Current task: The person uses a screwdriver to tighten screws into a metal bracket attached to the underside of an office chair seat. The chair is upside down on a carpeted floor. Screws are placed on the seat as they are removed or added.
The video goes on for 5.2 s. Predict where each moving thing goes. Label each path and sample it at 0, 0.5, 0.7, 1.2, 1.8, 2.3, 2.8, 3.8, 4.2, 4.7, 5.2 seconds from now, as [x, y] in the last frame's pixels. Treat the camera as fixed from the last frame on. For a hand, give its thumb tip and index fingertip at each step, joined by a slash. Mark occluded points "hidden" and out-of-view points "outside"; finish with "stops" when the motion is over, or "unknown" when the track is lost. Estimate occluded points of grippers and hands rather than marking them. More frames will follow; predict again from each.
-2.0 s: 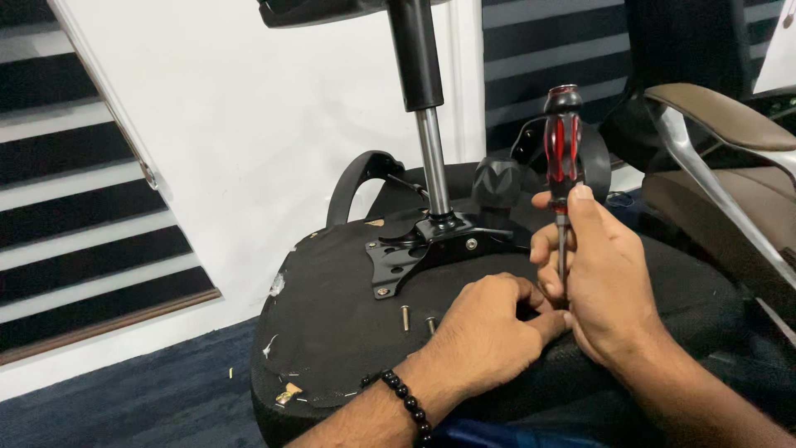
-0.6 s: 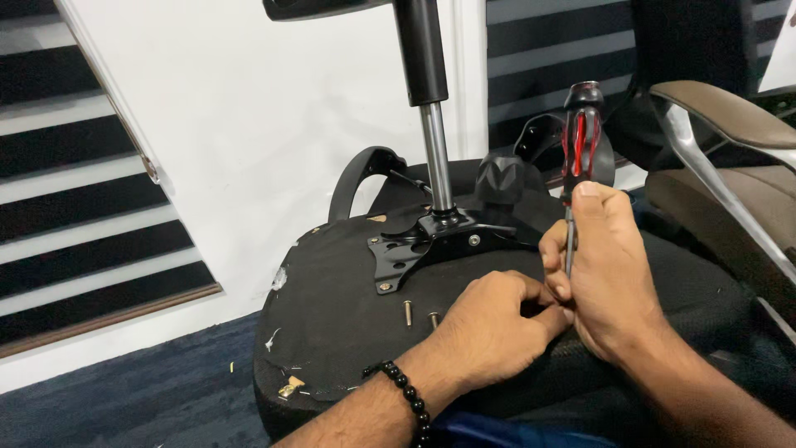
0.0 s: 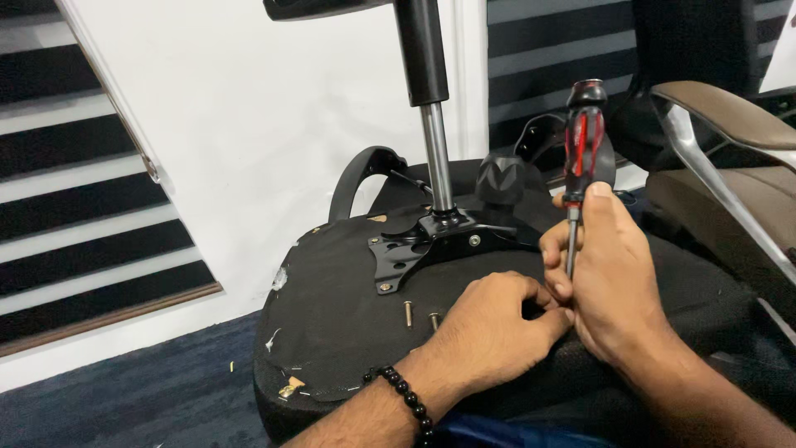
left hand: [566, 320]/[550, 324] [566, 319]/[551, 321] [568, 319]/[551, 320] [570, 319]/[553, 317] [568, 321]/[551, 323] [572, 319]/[546, 328] [570, 319]/[553, 330] [573, 320]/[559, 318] [576, 319]/[548, 326] [575, 315]/[558, 309] [576, 315]/[561, 308]
right hand: [605, 192]/[558, 206] [586, 188]/[560, 204] [595, 192]/[549, 204] [602, 187]/[549, 202] [591, 188]/[551, 196] [590, 188]/[546, 200] [583, 189]/[561, 194] [582, 186]/[561, 196] [577, 189]/[547, 199] [569, 192]/[568, 192] [578, 188]/[564, 191]

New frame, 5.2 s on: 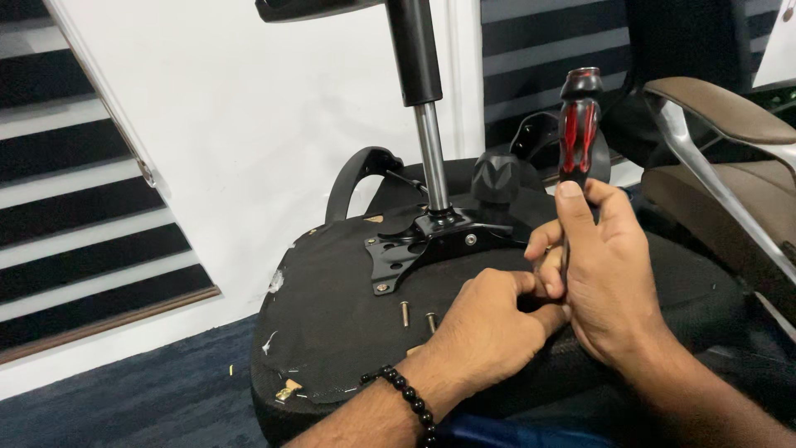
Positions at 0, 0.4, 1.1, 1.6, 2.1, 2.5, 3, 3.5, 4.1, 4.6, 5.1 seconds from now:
left hand: [571, 311]/[557, 305] [568, 312]/[548, 315] [570, 312]/[561, 304] [571, 313]/[547, 319] [570, 313]/[555, 314] [572, 310]/[563, 309] [568, 312]/[549, 321] [569, 310]/[552, 322] [566, 311]/[549, 321] [571, 313]/[545, 330] [575, 304]/[554, 316]
right hand: [572, 184]/[558, 187] [588, 186]/[546, 191] [559, 193]/[562, 189] [574, 185]/[563, 195] [577, 181]/[571, 184] [603, 182]/[557, 181] [594, 184]/[547, 194] [591, 178]/[542, 189] [576, 187]/[537, 197] [593, 183]/[547, 193] [555, 177]/[546, 193]

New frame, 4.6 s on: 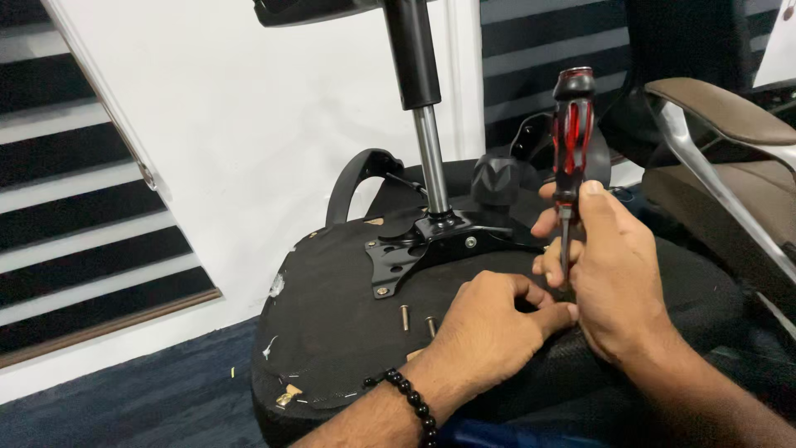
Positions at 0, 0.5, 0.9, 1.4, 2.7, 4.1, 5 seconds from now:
red and black screwdriver: [568, 172] [570, 165] [556, 170] [573, 167] [566, 173] [562, 174] [542, 176]
left hand: [573, 317]/[547, 334] [577, 307]/[556, 320] [575, 313]/[567, 307] [573, 313]/[553, 310] [574, 314]/[560, 316] [573, 296]/[579, 286] [566, 301]/[560, 312]
right hand: [594, 187]/[549, 197] [556, 181]/[547, 197] [551, 190]/[526, 194] [565, 184]/[543, 199] [559, 232]/[549, 233] [557, 227]/[533, 238] [548, 241]/[548, 248]

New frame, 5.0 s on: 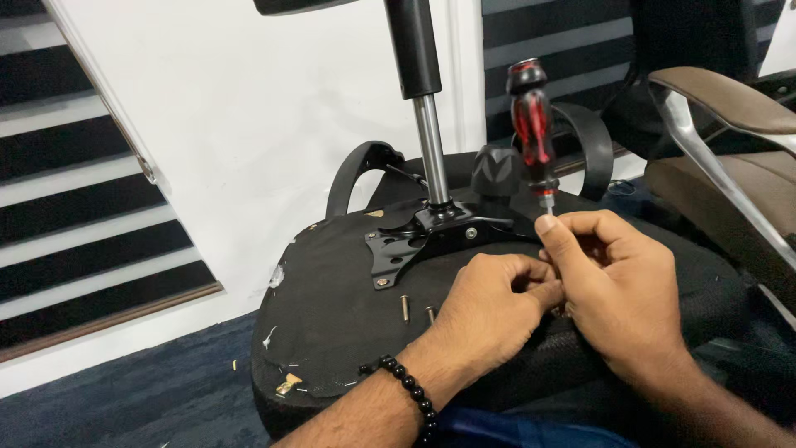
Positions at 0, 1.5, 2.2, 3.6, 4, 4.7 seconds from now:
red and black screwdriver: [540, 164] [551, 162] [562, 159] [580, 156] [556, 162] [521, 170]
left hand: [564, 288]/[558, 300] [571, 285]/[574, 283] [569, 287]/[561, 287] [569, 297]/[567, 292] [572, 294]/[547, 300] [567, 290]/[560, 296]
right hand: [546, 229]/[546, 236] [559, 220]/[533, 238] [555, 222]/[560, 224] [581, 214]/[552, 225] [549, 228]/[533, 231] [536, 233]/[531, 229]

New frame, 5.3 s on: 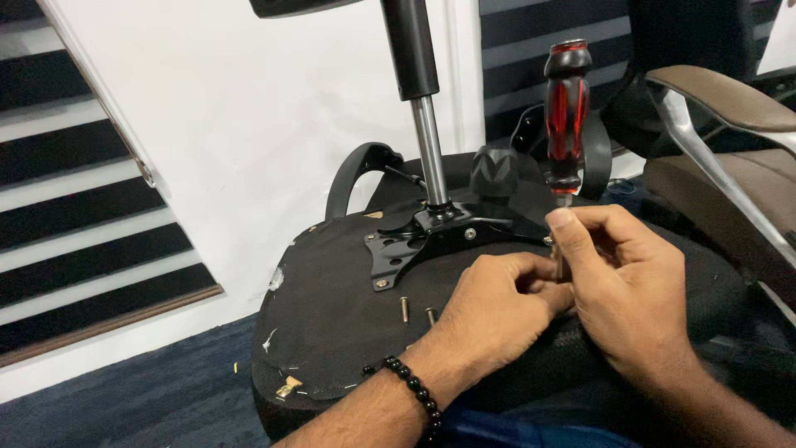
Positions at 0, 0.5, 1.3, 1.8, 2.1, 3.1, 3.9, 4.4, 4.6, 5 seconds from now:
red and black screwdriver: [565, 158] [565, 158] [587, 155] [528, 172] [571, 158] [601, 157] [607, 156] [653, 159] [639, 161] [638, 161]
left hand: [572, 296]/[563, 283] [568, 290]/[552, 284] [572, 295]/[569, 288] [564, 289]/[543, 296] [571, 299]/[565, 286] [577, 298]/[556, 301] [577, 305]/[554, 298] [530, 272]/[530, 277] [536, 290]/[535, 290] [529, 285]/[513, 282]
right hand: [556, 221]/[551, 226] [564, 223]/[544, 226] [574, 221]/[549, 233] [540, 234]/[543, 223] [566, 221]/[560, 224] [575, 221]/[555, 217] [573, 222]/[558, 223] [604, 207]/[587, 209] [596, 210]/[579, 214] [594, 215]/[578, 212]

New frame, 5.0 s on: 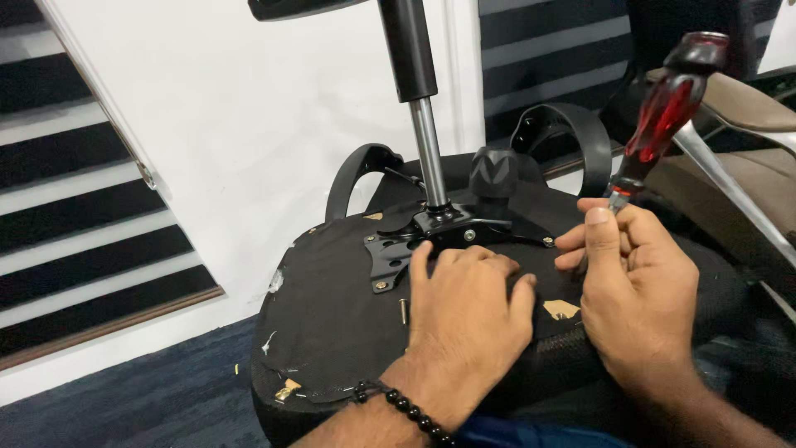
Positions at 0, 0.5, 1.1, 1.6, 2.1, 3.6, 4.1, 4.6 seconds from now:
red and black screwdriver: [638, 159] [596, 161] [468, 168] [440, 195] [369, 215] [277, 260] [272, 260] [256, 261]
left hand: [528, 285]/[513, 282] [512, 310]/[479, 256] [450, 347]/[453, 337] [410, 319]/[412, 316] [329, 387]/[308, 391] [279, 383]/[275, 389] [278, 394]/[272, 394] [284, 387]/[267, 405]
right hand: [594, 214]/[578, 211] [560, 215]/[550, 200] [435, 208]/[443, 169] [410, 225]/[420, 194] [340, 247]/[350, 219] [263, 302]/[285, 263] [256, 308]/[266, 259] [226, 296]/[252, 302]

